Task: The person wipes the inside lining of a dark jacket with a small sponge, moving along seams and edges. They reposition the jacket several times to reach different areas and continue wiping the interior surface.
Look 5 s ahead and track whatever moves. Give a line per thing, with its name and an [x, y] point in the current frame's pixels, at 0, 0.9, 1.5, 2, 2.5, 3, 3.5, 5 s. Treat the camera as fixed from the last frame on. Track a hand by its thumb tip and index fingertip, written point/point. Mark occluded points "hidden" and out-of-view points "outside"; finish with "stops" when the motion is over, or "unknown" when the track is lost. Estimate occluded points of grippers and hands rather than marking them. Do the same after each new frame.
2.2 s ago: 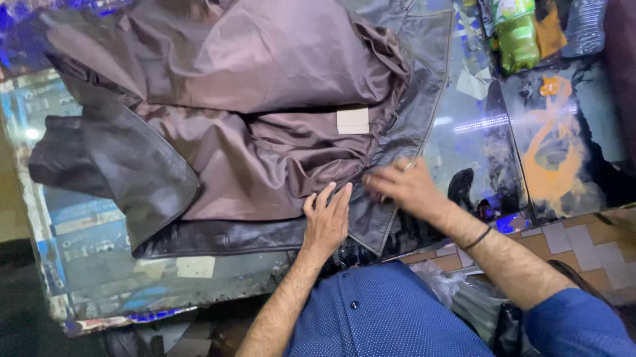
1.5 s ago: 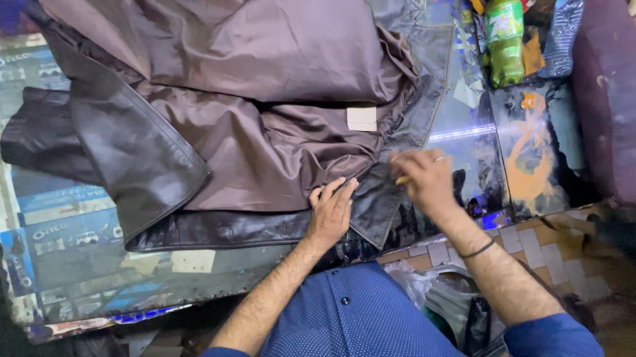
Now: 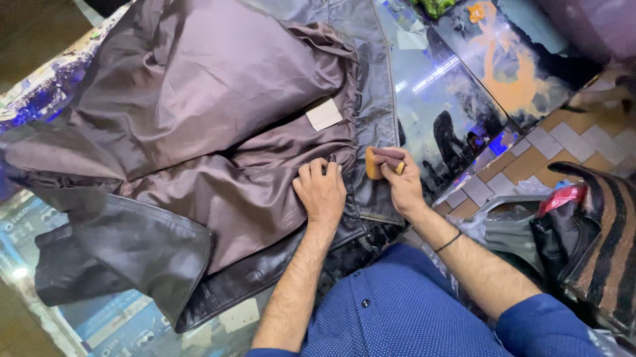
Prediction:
dark leather jacket with brown lining: [221, 152] [218, 152] [220, 153] [218, 152] [216, 154] [238, 137] [234, 142] [231, 144]
small stained yellow sponge: [381, 164] [374, 175] [351, 173] [358, 168] [386, 200] [422, 150] [406, 167] [387, 220]
left hand: [341, 168]/[334, 168] [322, 172]/[317, 176] [325, 172]/[321, 174] [327, 172]/[322, 173] [348, 146]/[340, 145] [376, 146]/[370, 119] [341, 148]/[350, 138] [359, 187]/[370, 169]
right hand: [382, 164]/[383, 150] [377, 177]/[376, 164] [357, 176]/[342, 168] [361, 169]/[349, 162] [392, 192]/[392, 180] [429, 147]/[428, 135] [410, 166]/[407, 154] [391, 226]/[376, 208]

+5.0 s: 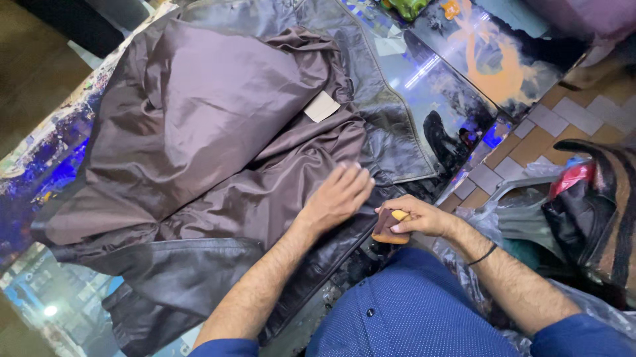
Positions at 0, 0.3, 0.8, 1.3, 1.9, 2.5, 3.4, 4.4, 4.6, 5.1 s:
small stained yellow sponge: [391, 226] [393, 227] [388, 146] [415, 174] [372, 170] [375, 190] [385, 190] [367, 197] [356, 207] [425, 194]
left hand: [358, 196]/[366, 178] [359, 202]/[360, 187] [371, 209]/[367, 207] [367, 198]/[361, 179] [370, 200]/[339, 168] [373, 205]/[338, 169] [356, 170]/[351, 168] [349, 164]/[346, 161] [347, 162]/[344, 160] [352, 163]/[343, 153]
right hand: [394, 232]/[378, 214] [402, 233]/[383, 218] [397, 139]/[388, 127] [421, 171]/[415, 160] [378, 177]/[362, 166] [381, 187]/[365, 184] [392, 186]/[385, 171] [367, 199]/[359, 187] [364, 198]/[353, 185] [418, 202]/[414, 187]

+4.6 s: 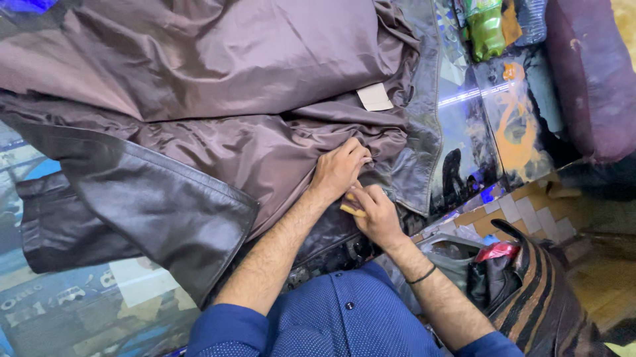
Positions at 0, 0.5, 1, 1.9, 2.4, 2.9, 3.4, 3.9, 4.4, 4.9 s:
dark leather jacket with brown lining: [238, 116] [245, 116] [236, 115] [234, 81] [240, 89] [231, 96] [212, 98] [247, 93] stops
small stained yellow sponge: [353, 204] [419, 220] [410, 222] [538, 125] [544, 122] [413, 123] [390, 91] [385, 97] [386, 94] [392, 109]
left hand: [367, 159]/[366, 156] [374, 163]/[370, 149] [382, 155]/[378, 135] [334, 78]/[327, 63] [336, 74]/[334, 62] [270, 198]/[227, 185] [142, 337]/outside [324, 221]/[334, 198] [366, 192]/[357, 151] [288, 299]/[286, 255]
right hand: [363, 199]/[362, 183] [408, 224]/[413, 209] [405, 224]/[410, 210] [535, 120]/[548, 110] [533, 127]/[543, 119] [418, 122]/[413, 110] [397, 88]/[387, 74] [391, 90]/[383, 75] [391, 84]/[385, 69] [398, 102]/[394, 88]

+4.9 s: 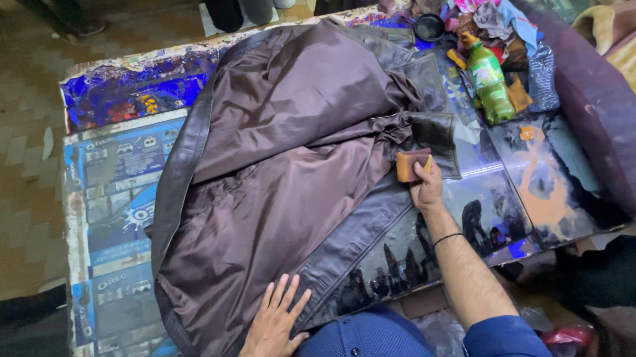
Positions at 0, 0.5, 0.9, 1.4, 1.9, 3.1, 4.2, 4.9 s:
small stained yellow sponge: [411, 166] [419, 176] [417, 179] [415, 170] [419, 176] [430, 176] [427, 207] [437, 206]
left hand: [308, 336]/[310, 290] [279, 348]/[289, 309] [260, 302]/[243, 271] [233, 270]/[219, 241] [189, 296]/[157, 293] [279, 272]/[284, 255] [390, 157]/[390, 155] [394, 180]/[396, 171]
right hand: [416, 160]/[413, 149] [425, 172]/[420, 160] [422, 174]/[420, 162] [417, 164]/[416, 153] [423, 175]/[419, 163] [440, 168]/[431, 156] [435, 202]/[431, 189] [447, 201]/[443, 188]

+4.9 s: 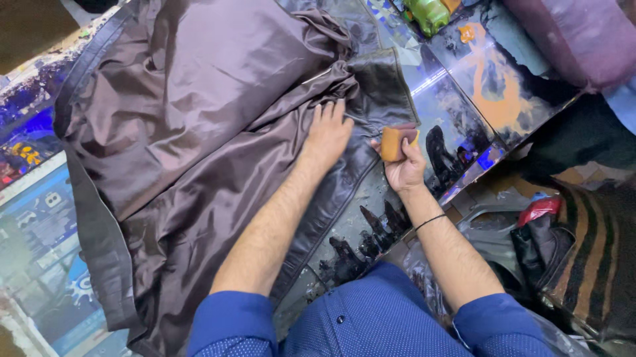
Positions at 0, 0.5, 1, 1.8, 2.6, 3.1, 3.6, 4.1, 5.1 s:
small stained yellow sponge: [397, 143] [397, 169] [383, 168] [368, 159] [360, 161] [355, 151] [317, 209] [340, 154] [343, 238]
left hand: [346, 129]/[346, 119] [347, 216]/[339, 189] [327, 240]/[312, 212] [351, 191]/[326, 151] [349, 197]/[321, 156] [308, 206]/[287, 185] [294, 203]/[276, 184] [277, 198]/[267, 185] [268, 197]/[257, 185]
right hand: [406, 135]/[398, 122] [407, 175]/[396, 161] [382, 167]/[374, 161] [372, 156]/[370, 142] [369, 154]/[357, 144] [345, 167]/[342, 153] [328, 198]/[314, 190] [335, 167]/[323, 164] [349, 235]/[338, 233]

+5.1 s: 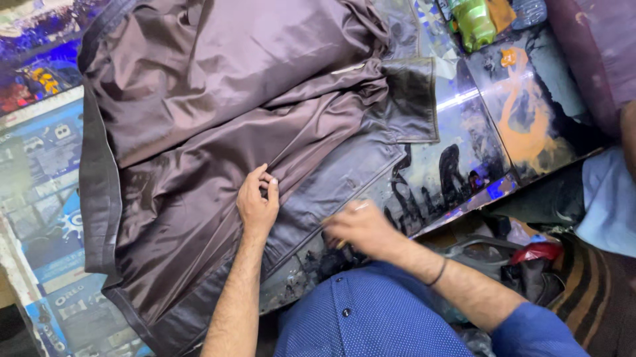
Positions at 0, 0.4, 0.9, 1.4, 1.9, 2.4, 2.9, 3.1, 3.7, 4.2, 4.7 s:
small stained yellow sponge: [337, 236] [439, 170] [539, 68] [537, 61] [558, 98] [540, 104] [539, 116] [517, 119] [518, 107] [500, 145] [251, 305]
left hand: [273, 179]/[264, 164] [283, 234]/[281, 220] [268, 254]/[260, 239] [269, 257]/[259, 242] [267, 257]/[257, 243] [269, 257]/[259, 244] [275, 252]/[266, 236] [277, 252]/[267, 236] [283, 246]/[271, 230] [273, 254]/[263, 230] [245, 297]/[230, 260]
right hand: [343, 234]/[333, 229] [446, 170]/[438, 158] [537, 65]/[547, 53] [535, 55]/[541, 49] [553, 97]/[558, 88] [539, 115]/[532, 99] [545, 117]/[528, 107] [539, 120]/[523, 109] [532, 105]/[531, 93] [497, 152]/[497, 141] [260, 305]/[251, 295]

